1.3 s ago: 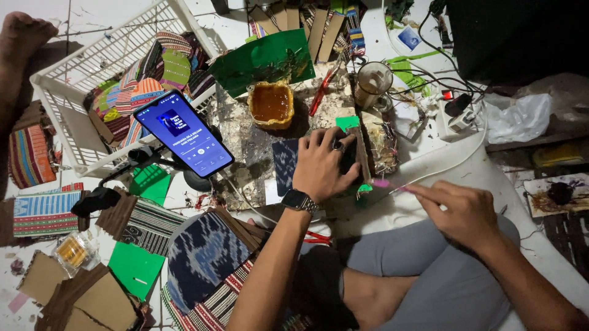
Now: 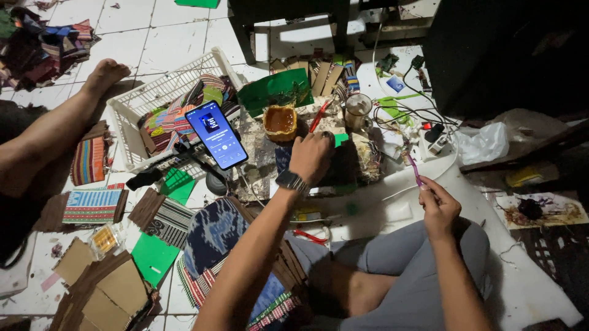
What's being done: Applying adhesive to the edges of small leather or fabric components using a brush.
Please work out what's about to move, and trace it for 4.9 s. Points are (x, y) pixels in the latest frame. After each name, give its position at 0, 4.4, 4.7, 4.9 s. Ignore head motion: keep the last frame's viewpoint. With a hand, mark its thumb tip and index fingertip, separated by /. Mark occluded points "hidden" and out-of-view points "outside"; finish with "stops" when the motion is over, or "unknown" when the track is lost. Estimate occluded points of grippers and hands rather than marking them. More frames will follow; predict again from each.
purple toothbrush glue brush: (417, 175) hidden (449, 177) (422, 180)
navy patterned fabric piece with brown edge: (296, 158) (166, 219) stops
left hand: (326, 149)/(324, 151) (176, 250)/(172, 258) (137, 288)/(162, 289) (135, 269)/(165, 282)

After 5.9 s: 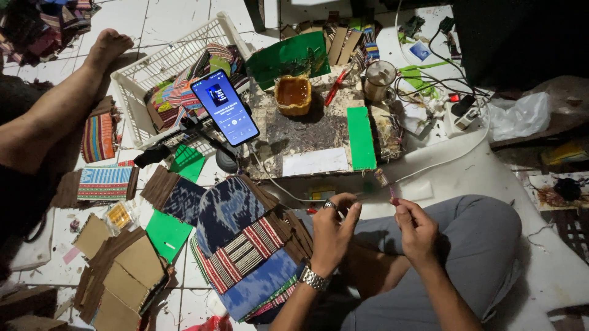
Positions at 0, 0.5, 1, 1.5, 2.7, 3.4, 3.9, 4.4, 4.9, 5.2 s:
purple toothbrush glue brush: (390, 191) (381, 206) (376, 210) (377, 208) (388, 201) (401, 189) stops
left hand: (359, 205)/(355, 198) (358, 198)/(351, 183) (352, 196)/(351, 192) (356, 196)/(355, 193) (324, 181)/(324, 176) (320, 190)/(335, 180) (314, 189)/(330, 190) (309, 191)/(334, 187) (301, 195)/(321, 191) (301, 196)/(317, 189)
right hand: (402, 206)/(395, 204) (389, 211)/(385, 206) (384, 214)/(378, 210) (385, 215)/(381, 210) (401, 214)/(396, 210) (413, 205)/(407, 201) (414, 203)/(407, 199) stops

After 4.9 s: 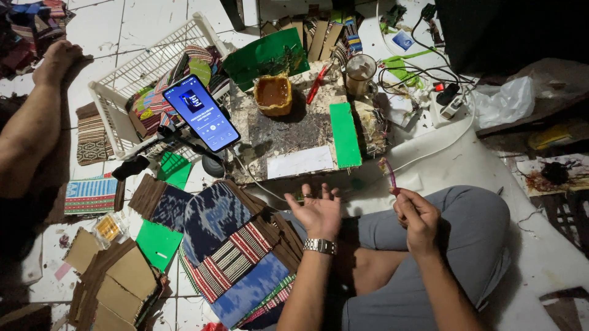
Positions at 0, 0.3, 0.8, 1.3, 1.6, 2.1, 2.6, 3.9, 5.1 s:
purple toothbrush glue brush: (392, 180) (389, 180) (386, 178) stops
left hand: (287, 194)/(308, 189) (287, 195)/(304, 187) (327, 207)/(329, 203) (352, 220)/(350, 222) (349, 220)/(340, 207) (344, 217)/(347, 215) (346, 217)/(347, 222) (355, 221)/(353, 213) (351, 221)/(356, 226)
right hand: (403, 196)/(394, 190) (401, 194)/(393, 189) (396, 197)/(387, 189) stops

